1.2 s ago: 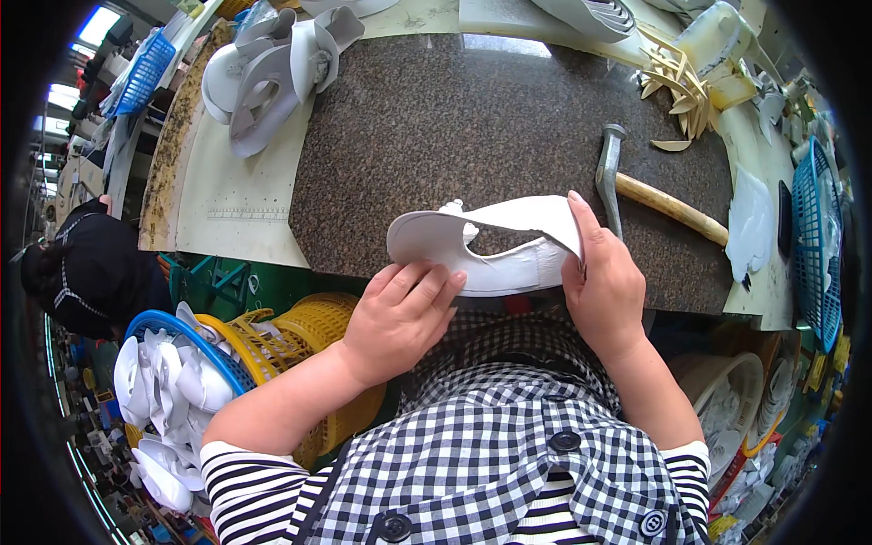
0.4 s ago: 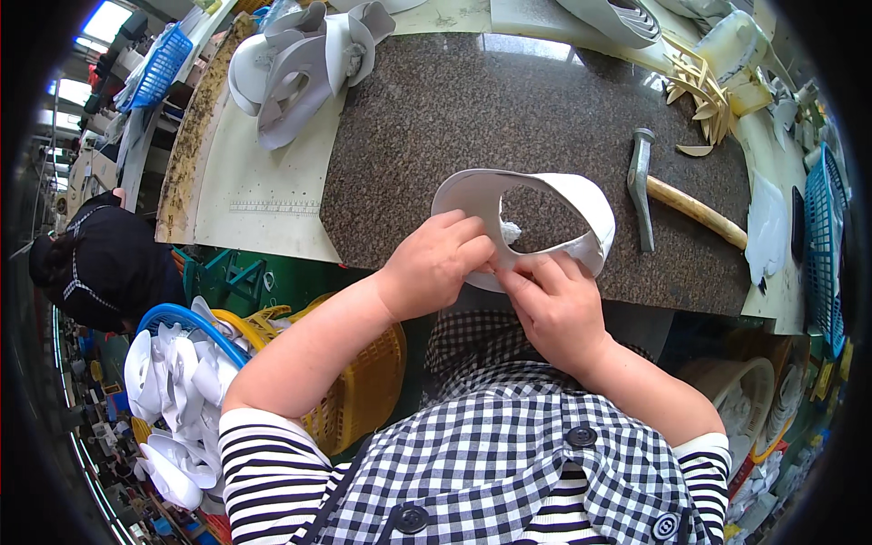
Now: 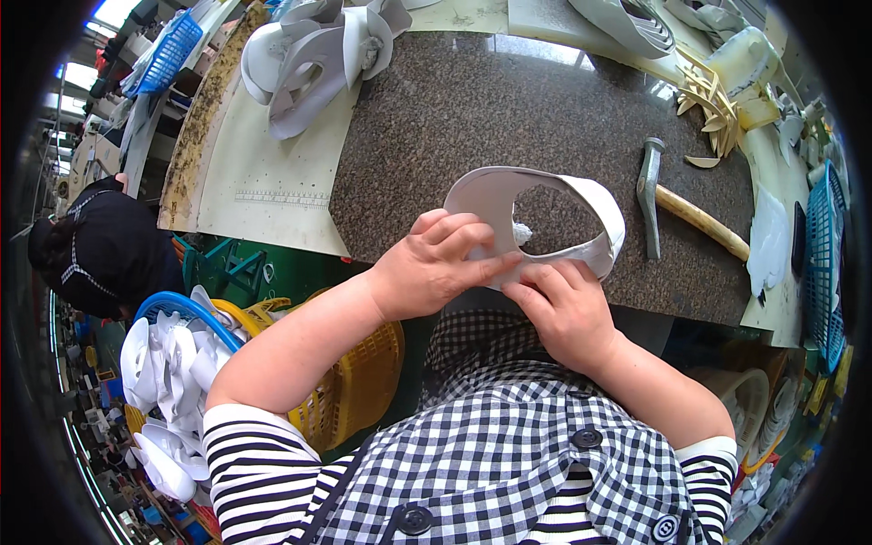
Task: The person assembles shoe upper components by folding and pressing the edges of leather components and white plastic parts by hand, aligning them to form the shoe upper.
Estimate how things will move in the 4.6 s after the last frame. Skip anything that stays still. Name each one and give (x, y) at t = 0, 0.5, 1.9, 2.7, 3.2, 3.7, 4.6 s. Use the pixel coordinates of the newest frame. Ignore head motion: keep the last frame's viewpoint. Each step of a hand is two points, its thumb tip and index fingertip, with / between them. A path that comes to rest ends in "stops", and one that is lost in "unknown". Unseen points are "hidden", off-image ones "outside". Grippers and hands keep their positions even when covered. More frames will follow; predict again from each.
white shoe upper with sparkly bow: (531, 226) (530, 221) (557, 288) (557, 280) (568, 217) (596, 189) (593, 188)
wooden-handled cobbler's hammer: (681, 208) (681, 208) (681, 208) (681, 208) (681, 208) (676, 200) (645, 252)
left hand: (476, 283)/(508, 260) (481, 288)/(500, 271) (500, 256)/(525, 296) (499, 219)/(516, 243) (563, 224)/(547, 222) (593, 181)/(575, 192) (574, 174)/(554, 192)
right hand: (527, 308)/(513, 287) (546, 304)/(534, 279) (599, 290)/(579, 285) (611, 237)/(583, 247) (535, 305)/(536, 267) (678, 209)/(671, 183) (633, 278)/(648, 268)

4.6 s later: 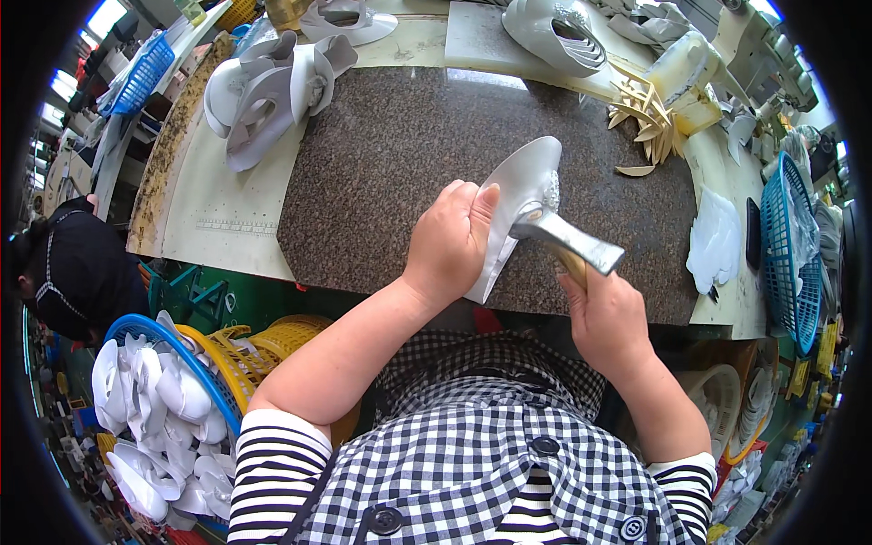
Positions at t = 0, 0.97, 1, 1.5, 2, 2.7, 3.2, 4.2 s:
white shoe upper with sparkly bow: (515, 204) (534, 186) (533, 183) (479, 250) (455, 273) (459, 251) (470, 217) (572, 53)
wooden-handled cobbler's hammer: (575, 262) (584, 248) (586, 244) (562, 293) (541, 311) (536, 308) (598, 308) (608, 240)
left hand: (494, 193)/(480, 212) (525, 177)/(508, 178) (518, 182)/(501, 182) (408, 281)/(407, 276) (404, 309)/(409, 311) (431, 310)/(436, 302) (414, 246)/(423, 239) (406, 228)/(414, 224)
right hand: (564, 287)/(578, 276) (585, 266)/(600, 258) (585, 268)/(600, 259) (549, 316)/(563, 306) (536, 324)/(548, 312) (531, 315)/(545, 307) (597, 312)/(601, 288) (580, 132)/(578, 111)

